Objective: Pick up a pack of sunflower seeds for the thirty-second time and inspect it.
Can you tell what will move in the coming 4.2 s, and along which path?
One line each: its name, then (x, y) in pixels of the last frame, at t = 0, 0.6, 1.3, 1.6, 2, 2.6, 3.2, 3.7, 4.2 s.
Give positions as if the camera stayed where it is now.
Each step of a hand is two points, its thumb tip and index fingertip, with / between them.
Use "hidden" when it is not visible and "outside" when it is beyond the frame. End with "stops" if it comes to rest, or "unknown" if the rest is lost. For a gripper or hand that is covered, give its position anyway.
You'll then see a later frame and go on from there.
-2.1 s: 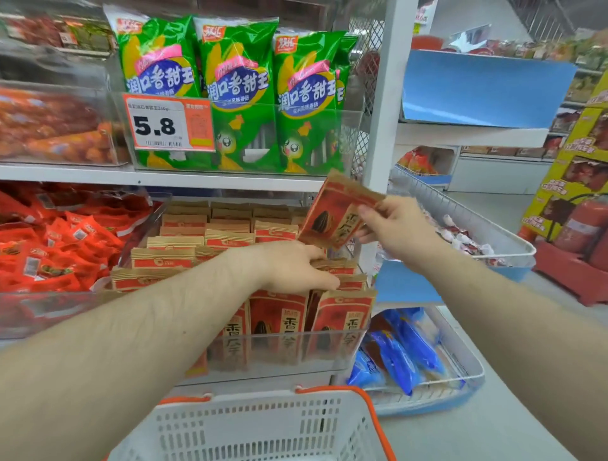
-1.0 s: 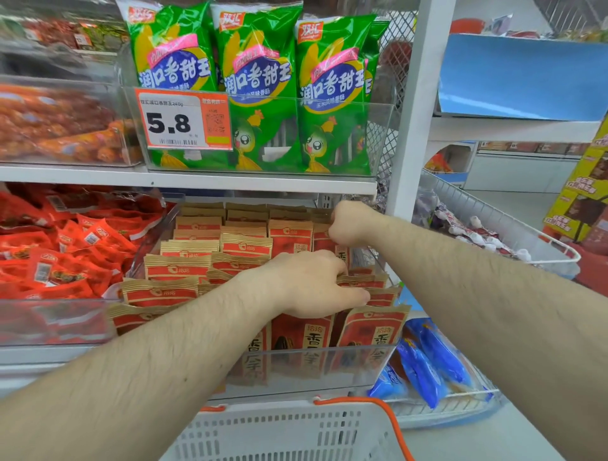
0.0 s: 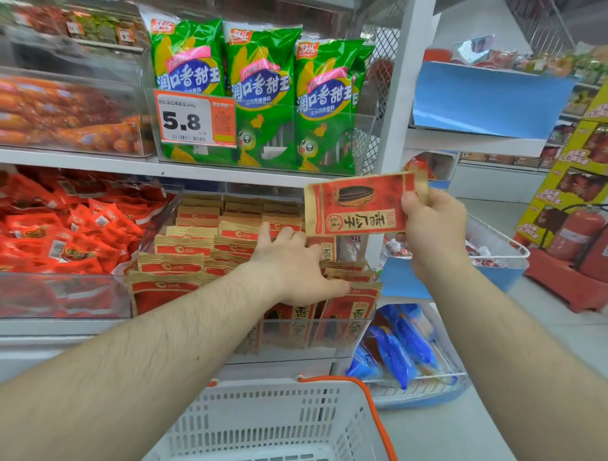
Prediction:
red and gold sunflower seed pack: (363, 204) (260, 368) (257, 406) (252, 397) (249, 396) (242, 388) (256, 426) (245, 434) (242, 410)
left hand: (349, 280)/(319, 248) (260, 282)/(282, 312) (241, 326)/(272, 329) (232, 324)/(261, 329) (222, 323)/(251, 330) (213, 326)/(239, 338) (262, 341)/(284, 349) (251, 344)/(261, 386) (236, 338)/(244, 368)
right hand: (408, 194)/(397, 201) (283, 306)/(292, 324) (282, 312)/(273, 353) (276, 332)/(275, 374) (265, 363)/(265, 400) (261, 440)/(253, 416) (273, 359)/(268, 388) (257, 373)/(258, 407) outside

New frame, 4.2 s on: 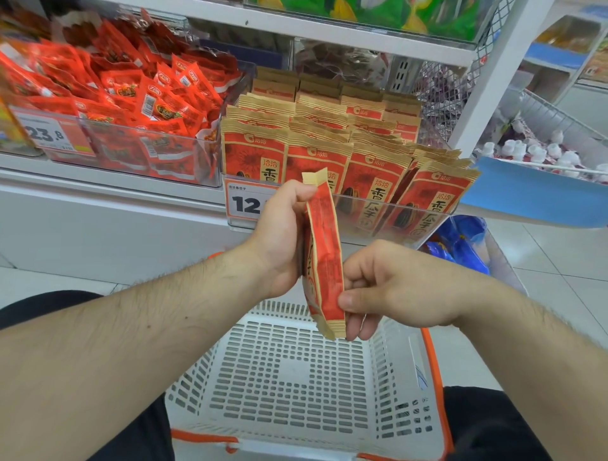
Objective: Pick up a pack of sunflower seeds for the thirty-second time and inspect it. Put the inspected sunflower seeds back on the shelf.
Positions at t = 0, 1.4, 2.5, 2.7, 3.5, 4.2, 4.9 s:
red and gold sunflower seed pack: (324, 255) (327, 248) (330, 272) (330, 270) (317, 254) (398, 177) (478, 82)
left hand: (322, 193)/(330, 218) (297, 185)/(329, 205) (354, 203)/(364, 250) (340, 201)/(357, 240) (299, 186)/(344, 197) (348, 177)/(363, 175) (442, 179)/(435, 145)
right hand: (336, 303)/(338, 315) (347, 242)/(340, 273) (340, 231)/(337, 255) (341, 231)/(335, 254) (330, 278)/(339, 274) (395, 183)/(398, 182) (477, 105)/(476, 98)

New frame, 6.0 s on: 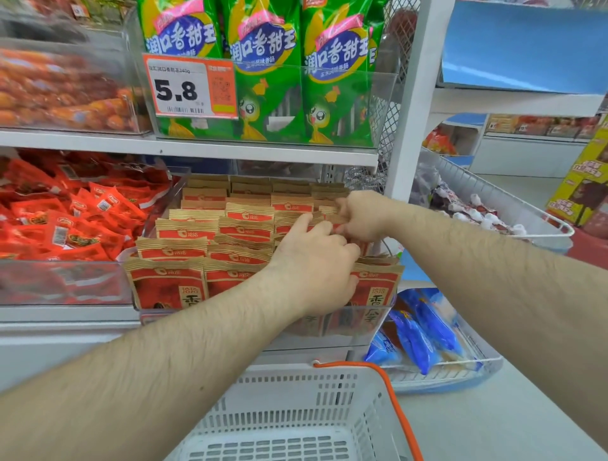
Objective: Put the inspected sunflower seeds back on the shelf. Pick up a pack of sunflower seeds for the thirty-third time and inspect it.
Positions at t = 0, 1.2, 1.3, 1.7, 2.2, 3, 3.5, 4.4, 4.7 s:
red and gold sunflower seed pack: (331, 219) (340, 235) stops
red and gold sunflower seed pack: hidden (282, 384) (282, 393) (271, 392) (261, 384) (264, 390) (267, 419) (250, 390) (270, 377)
left hand: (361, 267)/(356, 245) (291, 307)/(304, 326) (279, 314)/(298, 332) (255, 316)/(287, 325) (236, 310)/(267, 316) (268, 311)/(274, 326) (271, 339)/(297, 415) (226, 322)/(287, 324) (231, 311)/(262, 312)
right hand: (339, 234)/(351, 238) (293, 304)/(308, 330) (288, 309)/(309, 332) (308, 302)/(296, 334) (280, 371)/(282, 395) (288, 336)/(281, 375) (291, 344)/(275, 383) (246, 434)/(270, 385) (260, 392)/(269, 382)

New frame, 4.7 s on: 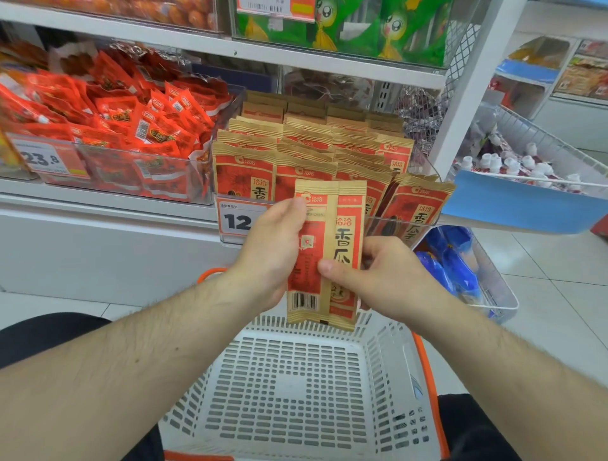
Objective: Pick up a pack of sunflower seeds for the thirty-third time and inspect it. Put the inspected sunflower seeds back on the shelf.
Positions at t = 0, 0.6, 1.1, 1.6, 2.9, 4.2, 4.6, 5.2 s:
red and gold sunflower seed pack: (327, 254) (324, 269) (318, 263) (309, 273) (307, 257) (432, 143) (477, 102) (403, 158)
left hand: (299, 198)/(324, 203) (301, 206)/(325, 216) (290, 209)/(311, 221) (305, 211)/(333, 236) (305, 198)/(320, 227) (359, 190)/(360, 173) (403, 181)/(405, 160) (399, 190)/(403, 176)
right hand: (319, 261)/(325, 259) (340, 241)/(338, 279) (327, 295)/(321, 279) (313, 277)/(312, 290) (317, 313)/(321, 320) (434, 172)/(445, 155) (480, 129)/(486, 110) (424, 141)/(415, 140)

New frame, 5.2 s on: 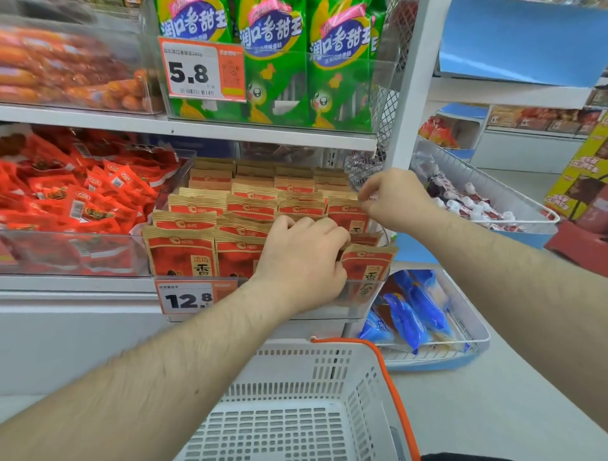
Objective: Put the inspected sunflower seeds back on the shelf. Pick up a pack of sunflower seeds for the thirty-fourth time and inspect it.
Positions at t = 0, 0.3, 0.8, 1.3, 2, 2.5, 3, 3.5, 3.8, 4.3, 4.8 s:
red and gold sunflower seed pack: hidden hidden (356, 235) (385, 180) (271, 378) (279, 403) (270, 385) (259, 383) (264, 377) (257, 383) (273, 379)
left hand: (343, 254)/(347, 237) (340, 263)/(340, 248) (342, 259)/(341, 241) (337, 259)/(342, 226) (276, 290)/(292, 305) (272, 308)/(284, 320) (253, 310)/(266, 321) (245, 309)/(257, 325) (251, 308)/(271, 324) (302, 316)/(267, 302) (283, 317)/(275, 315)
right hand: (366, 199)/(357, 198) (344, 192)/(359, 205) (342, 215)/(351, 217) (437, 165)/(425, 174) (285, 302)/(294, 319) (282, 311)/(285, 326) (274, 338)/(275, 358) (266, 395)/(260, 392) (274, 419)/(269, 379) (301, 337)/(283, 336) (306, 311)/(301, 326)

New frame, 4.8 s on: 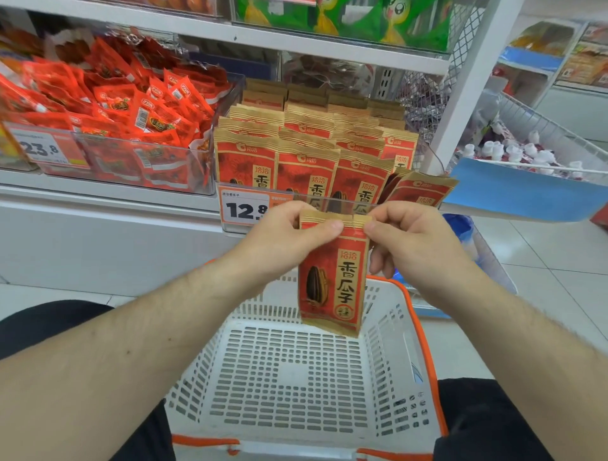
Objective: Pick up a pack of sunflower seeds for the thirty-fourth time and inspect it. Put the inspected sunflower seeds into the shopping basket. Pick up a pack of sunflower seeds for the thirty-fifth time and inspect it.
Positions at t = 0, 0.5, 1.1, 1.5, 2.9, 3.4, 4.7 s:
red and gold sunflower seed pack: (333, 273) (347, 247) (348, 252) (319, 290) (285, 378) stops
red and gold sunflower seed pack: hidden hidden hidden hidden hidden (406, 196) (437, 173)
left hand: (340, 226)/(331, 225) (334, 246)/(334, 248) (328, 245)/(331, 250) (291, 267)/(292, 264) (291, 323)/(298, 318) (367, 206)/(381, 181) (347, 220)/(363, 214)
right hand: (363, 223)/(358, 235) (360, 235)/(362, 246) (358, 235)/(357, 245) (320, 285)/(328, 295) (317, 321)/(312, 327) (434, 179)/(424, 174) (499, 146)/(488, 115)

